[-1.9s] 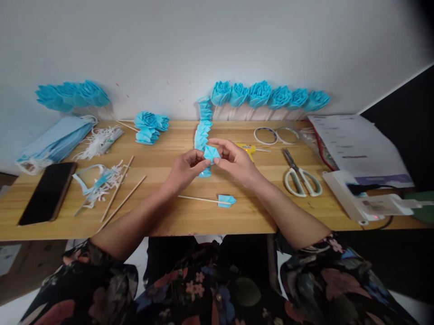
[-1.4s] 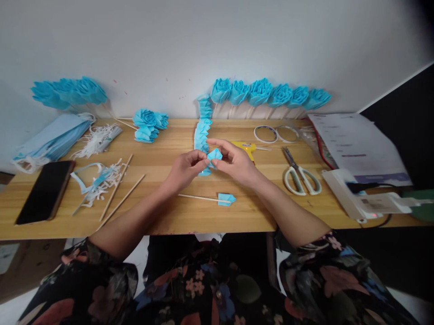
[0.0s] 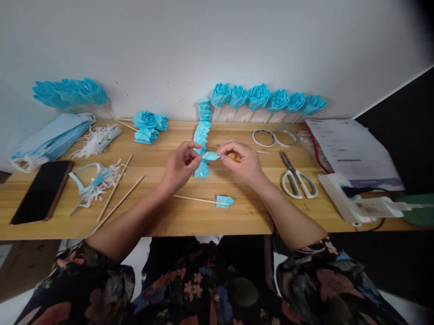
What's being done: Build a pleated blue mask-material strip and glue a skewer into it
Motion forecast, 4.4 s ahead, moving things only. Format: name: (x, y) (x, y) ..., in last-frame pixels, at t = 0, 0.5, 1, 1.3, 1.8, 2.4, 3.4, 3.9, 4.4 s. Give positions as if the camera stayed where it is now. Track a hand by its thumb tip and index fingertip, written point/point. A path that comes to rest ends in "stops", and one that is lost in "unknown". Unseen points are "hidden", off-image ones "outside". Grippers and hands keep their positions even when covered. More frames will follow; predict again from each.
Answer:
folded blue mask petal: (210, 156) (208, 151) (211, 154) (213, 156) (209, 154) (213, 154) (210, 151) (208, 148) (215, 155)
left hand: (205, 160)/(202, 152) (208, 157)/(198, 163) (208, 159)/(199, 164) (209, 160)/(200, 166) (208, 159)/(198, 165) (210, 159)/(204, 158) (209, 160)/(200, 165) (207, 156)/(197, 163) (213, 161)/(206, 168)
right hand: (221, 156)/(216, 158) (219, 155)/(213, 143) (210, 159)/(216, 166) (213, 160)/(210, 163) (220, 156)/(212, 147) (216, 153)/(215, 145) (223, 146)/(216, 137) (231, 135)/(229, 145) (213, 156)/(211, 140)

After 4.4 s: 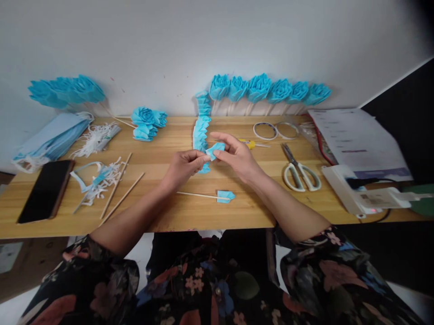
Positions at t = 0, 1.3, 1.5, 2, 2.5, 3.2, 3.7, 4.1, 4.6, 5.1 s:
folded blue mask petal: (215, 150) (223, 142) (222, 142) (219, 148) (218, 147) (217, 155) (214, 154) (212, 149) stops
left hand: (213, 156)/(205, 163) (171, 142)/(160, 168) (157, 224)/(142, 247) (137, 248)/(152, 243) (214, 153)/(208, 159) (214, 155)/(209, 159) (206, 157)/(204, 160) (207, 152)/(202, 154) (213, 157)/(204, 161) (211, 157)/(202, 162)
right hand: (212, 151)/(210, 135) (219, 142)/(218, 130) (218, 143)/(217, 132) (215, 147)/(213, 135) (214, 149)/(211, 137) (212, 151)/(209, 142) (220, 140)/(213, 130) (212, 147)/(215, 151) (213, 152)/(220, 157) (218, 141)/(213, 145)

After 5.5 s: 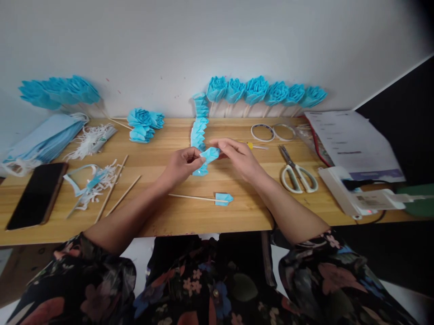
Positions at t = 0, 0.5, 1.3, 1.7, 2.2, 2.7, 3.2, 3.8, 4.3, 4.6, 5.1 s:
left hand: (208, 161)/(198, 164) (207, 161)/(200, 164) (206, 159)/(199, 164) (208, 161)/(200, 164) (208, 161)/(200, 165) (207, 160)/(199, 164) (206, 157)/(200, 161) (207, 158)/(200, 162) (204, 158)/(199, 161) (206, 157)/(201, 161) (197, 144)/(198, 149)
right hand: (216, 143)/(209, 146) (210, 153)/(204, 145) (213, 147)/(206, 143) (209, 158)/(202, 144) (212, 152)/(205, 142) (217, 143)/(211, 137) (215, 147)/(211, 141) (209, 156)/(204, 143) (215, 148)/(208, 140) (216, 148)/(212, 140) (219, 152)/(216, 147)

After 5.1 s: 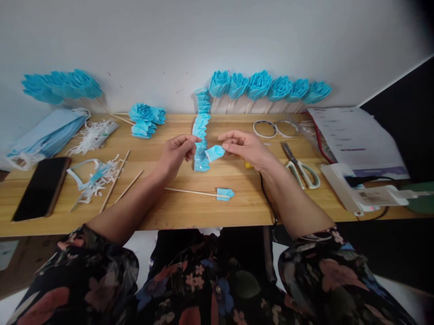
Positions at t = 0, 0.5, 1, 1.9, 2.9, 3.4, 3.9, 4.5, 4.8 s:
folded blue mask petal: (215, 153) (217, 177) (217, 177) (217, 177) (217, 169) (210, 163) (211, 161) (210, 158) (209, 155)
left hand: (199, 140)/(200, 145) (186, 144)/(188, 143) (191, 142)/(191, 138) (209, 149)/(204, 160) (204, 150)/(203, 155) (206, 150)/(203, 159) (205, 152)/(204, 159) (209, 154)/(205, 153) (208, 151)/(203, 150)
right hand: (221, 148)/(217, 143) (213, 159)/(212, 163) (214, 163)/(214, 167) (220, 153)/(219, 158) (220, 165)/(221, 167) (213, 158)/(214, 161) (214, 155)/(215, 159) (217, 148)/(215, 147) (216, 137)/(216, 147)

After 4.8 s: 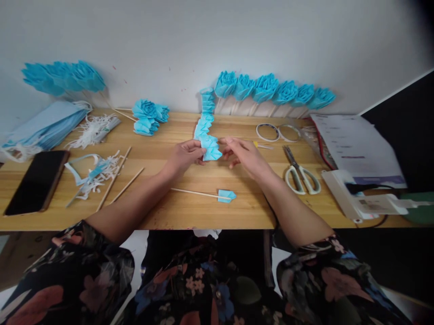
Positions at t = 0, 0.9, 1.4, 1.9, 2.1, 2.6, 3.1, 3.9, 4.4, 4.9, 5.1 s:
left hand: (212, 151)/(206, 149) (214, 157)/(210, 147) (215, 153)/(212, 146) (215, 157)/(210, 145) (215, 157)/(211, 145) (213, 153)/(207, 142) (214, 155)/(211, 143) (216, 158)/(215, 147) (216, 161)/(214, 146) stops
right hand: (222, 137)/(219, 147) (210, 157)/(214, 158) (210, 152)/(220, 158) (208, 154)/(216, 161) (208, 155)/(217, 161) (210, 152)/(218, 159) (208, 161)/(213, 162) stops

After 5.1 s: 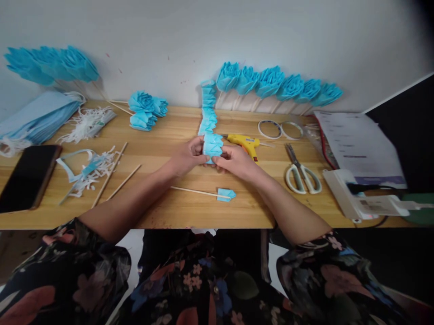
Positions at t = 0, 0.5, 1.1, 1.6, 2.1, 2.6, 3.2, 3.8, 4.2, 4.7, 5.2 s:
folded blue mask petal: (212, 155) (209, 148) (209, 146) (210, 147) (209, 148) (209, 149) (209, 148) (208, 148) (206, 146) stops
yellow hot glue gun: (245, 142) (244, 145) (279, 125) (250, 139) (244, 142) (243, 143) (242, 143) (242, 144) (238, 152) (251, 142) (249, 147)
left hand: (214, 161)/(212, 145) (210, 149)/(205, 137) (209, 147)/(205, 134) (209, 148)/(206, 135) (210, 147)/(207, 134) (210, 147)/(209, 133) (211, 147)/(210, 136) (210, 146)/(208, 136) (208, 144)/(203, 135) (206, 141)/(202, 136) (206, 142)/(202, 139)
right hand: (209, 160)/(213, 162) (241, 155)/(252, 158) (272, 139)/(265, 137) (252, 151)/(248, 147) (247, 151)/(245, 147) (245, 151)/(242, 143) (245, 152)/(242, 147) (243, 155)/(240, 148) (240, 162)/(235, 150) (253, 145)/(258, 157) (200, 155)/(205, 153)

